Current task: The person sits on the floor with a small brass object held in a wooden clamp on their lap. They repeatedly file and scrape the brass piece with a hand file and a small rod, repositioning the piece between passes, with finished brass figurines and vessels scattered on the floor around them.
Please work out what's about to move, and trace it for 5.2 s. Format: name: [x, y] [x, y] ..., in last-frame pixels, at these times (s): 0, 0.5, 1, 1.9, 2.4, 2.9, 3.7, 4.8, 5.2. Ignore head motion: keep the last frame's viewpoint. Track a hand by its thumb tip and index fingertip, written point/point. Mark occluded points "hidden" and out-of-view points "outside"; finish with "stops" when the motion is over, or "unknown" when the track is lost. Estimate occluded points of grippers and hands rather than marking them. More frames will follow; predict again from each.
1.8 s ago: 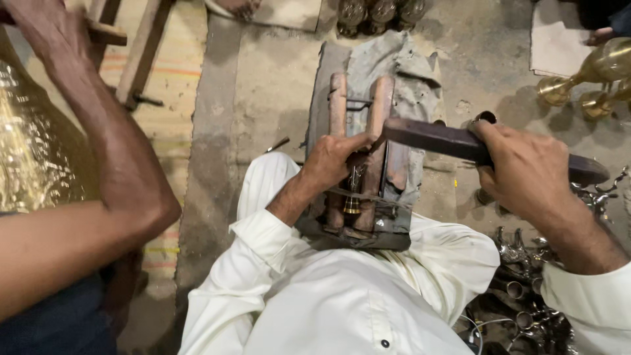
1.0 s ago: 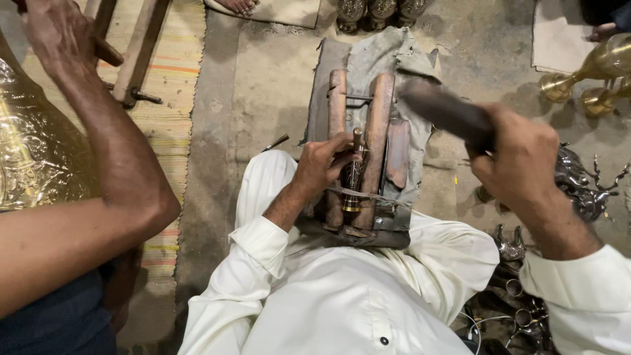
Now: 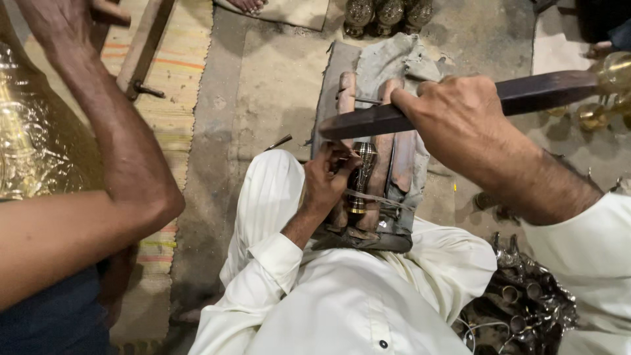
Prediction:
long dark wooden mallet stick: [458, 106] [490, 117] [503, 133] [477, 147] [444, 99] [407, 97] [430, 115] [494, 165] [492, 178]
small metal chisel rod: [345, 151] [356, 148] [366, 153] [347, 145] [341, 144] [332, 156] [339, 164] [372, 157] [379, 162]
left hand: [355, 158]/[345, 147] [363, 163]/[359, 148] [360, 165]/[366, 143] [355, 160]/[352, 144] [352, 160]/[346, 148] [351, 163]/[341, 156] [355, 165]/[342, 155] [357, 167]/[374, 148] [365, 171]/[380, 153]
right hand: [428, 110]/[414, 96] [469, 121]/[461, 110] [489, 137]/[477, 118] [476, 158]/[469, 129] [421, 99]/[411, 92] [384, 103]/[364, 88] [415, 119]/[400, 104] [486, 177]/[478, 145] [482, 190]/[481, 157]

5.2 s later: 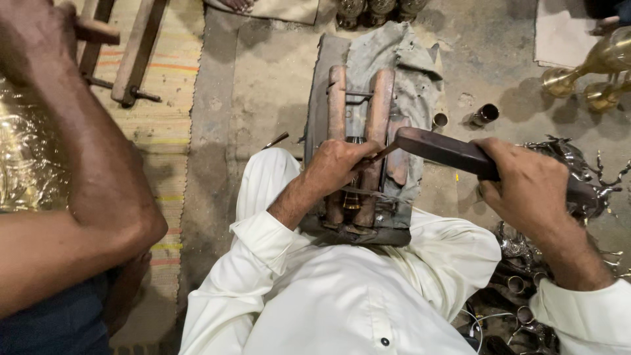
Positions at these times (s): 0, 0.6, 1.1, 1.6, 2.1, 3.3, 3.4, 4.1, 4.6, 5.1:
long dark wooden mallet stick: [495, 166] [475, 183] [463, 181] [440, 106] [437, 103] [443, 211] [460, 200] [474, 212] [428, 220] [418, 228]
small metal chisel rod: [379, 155] [388, 161] [341, 145] [333, 154] [332, 162] [376, 161] [379, 162] [384, 173] [366, 130] [390, 163]
left hand: [365, 164]/[379, 146] [371, 168]/[389, 155] [353, 158]/[348, 145] [348, 162]/[339, 156] [351, 165]/[338, 161] [365, 172]/[376, 155] [366, 172]/[379, 155] [363, 170]/[388, 165] [367, 155]/[362, 128] [369, 166]/[389, 155]
right hand: [486, 178]/[483, 145] [470, 196]/[478, 171] [459, 196]/[458, 167] [418, 113]/[397, 94] [396, 118]/[385, 101] [427, 223]/[441, 205] [438, 212]/[456, 199] [462, 220]/[480, 195] [410, 236]/[420, 221] [402, 236]/[406, 222]

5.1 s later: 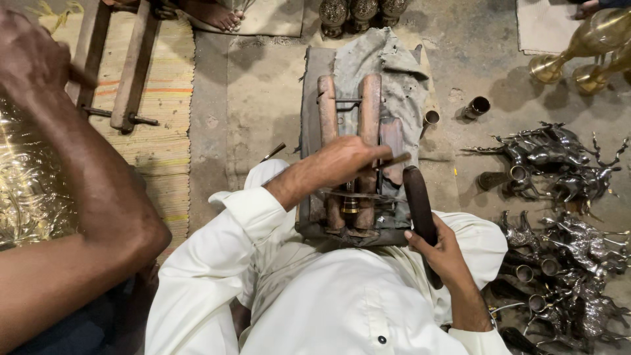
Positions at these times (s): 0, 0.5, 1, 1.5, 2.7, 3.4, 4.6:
long dark wooden mallet stick: [423, 225] [446, 211] [463, 208] [447, 191] [466, 170] [478, 191] [364, 148]
small metal chisel rod: [388, 163] [389, 172] [384, 171] [344, 156] [383, 157] [389, 168] [307, 167]
left hand: [368, 168]/[387, 155] [370, 166]/[393, 161] [365, 168]/[385, 161] [356, 167]/[345, 156] [369, 168]/[380, 151] [365, 168]/[390, 159] [320, 181]/[312, 165]
right hand: [408, 234]/[411, 220] [437, 220]/[453, 199] [450, 214]/[467, 194] [432, 203]/[440, 177] [464, 188]/[465, 156] [464, 196]/[479, 182] [343, 164]/[358, 137]

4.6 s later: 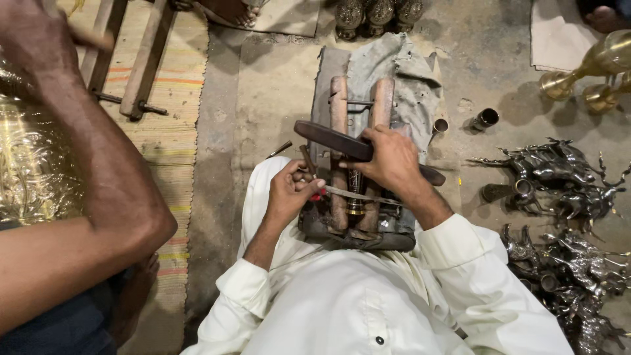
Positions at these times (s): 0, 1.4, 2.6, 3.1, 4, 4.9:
long dark wooden mallet stick: [369, 152] [478, 175] [459, 130] [493, 145] [469, 185] [473, 143]
small metal chisel rod: [311, 168] [366, 164] [349, 170] [363, 159] [388, 161] [375, 154]
left hand: [322, 182]/[316, 166] [364, 172]/[374, 155] [361, 174]/[349, 166] [366, 168]/[365, 147] [373, 165]/[387, 153] [367, 165]/[372, 146]
right hand: [346, 167]/[364, 141] [467, 182]/[460, 153] [420, 130]/[414, 114] [475, 152]/[466, 131] [459, 194]/[471, 168] [472, 161]/[466, 130]

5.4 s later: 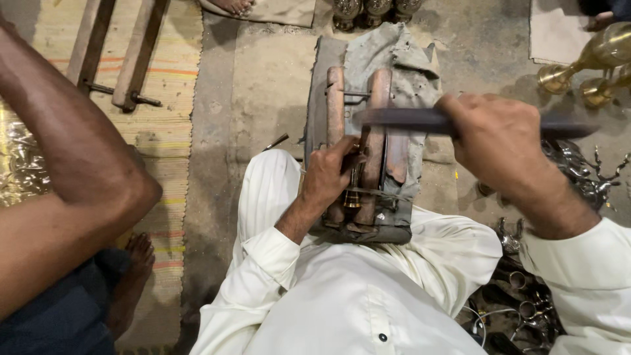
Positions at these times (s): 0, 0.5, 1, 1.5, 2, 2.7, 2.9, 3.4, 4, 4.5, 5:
long dark wooden mallet stick: [475, 124] [462, 133] [456, 132] [479, 138] [478, 171] [463, 187] [461, 184] [477, 177] [475, 132] [454, 116] [446, 118]
small metal chisel rod: [361, 144] [341, 151] [348, 165] [359, 157] [355, 139] [385, 151] [387, 151] [387, 152] [366, 140] [352, 147] [345, 152]
left hand: [356, 158]/[358, 139] [353, 160]/[342, 149] [361, 165]/[352, 151] [361, 164]/[363, 143] [365, 151]/[359, 132] [374, 160]/[385, 145] [373, 157]/[385, 144] [370, 158]/[384, 145] [362, 156]/[364, 133] [357, 157]/[349, 147] [357, 157]/[346, 148]
right hand: [458, 122]/[448, 106] [445, 140]/[438, 121] [435, 129]/[431, 116] [464, 139]/[456, 119] [467, 184]/[464, 156] [458, 196]/[466, 170] [448, 187]/[464, 168] [462, 184]/[476, 160] [466, 142]/[460, 113] [443, 115]/[432, 93] [438, 112]/[436, 93]

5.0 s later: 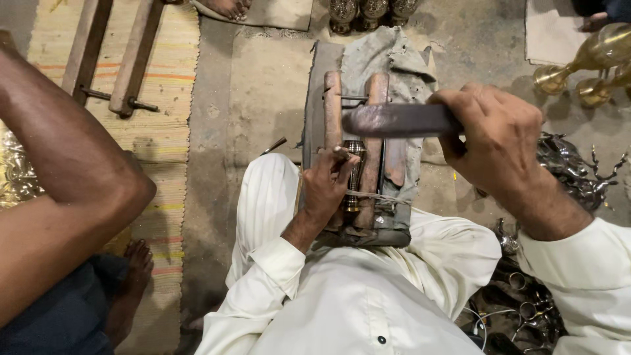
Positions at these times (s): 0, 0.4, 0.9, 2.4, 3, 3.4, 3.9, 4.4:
long dark wooden mallet stick: [444, 120] [467, 124] [477, 156] [468, 113] [452, 118] [442, 117] [483, 134] [489, 136]
small metal chisel rod: [343, 155] [354, 156] [326, 136] [349, 142] [344, 150] [340, 149] [349, 141] [375, 146]
left hand: [355, 159]/[344, 150] [363, 159]/[352, 147] [346, 146]/[337, 135] [357, 152]/[346, 140] [358, 158]/[343, 150] [355, 155]/[342, 143] [359, 153]/[353, 137] [362, 153]/[372, 136]
right hand: [435, 114]/[433, 95] [455, 125]/[447, 109] [469, 168]/[461, 140] [446, 112]/[435, 97] [431, 120]/[418, 104] [433, 109]/[430, 93] [469, 144]/[455, 118] [481, 150]/[475, 120]

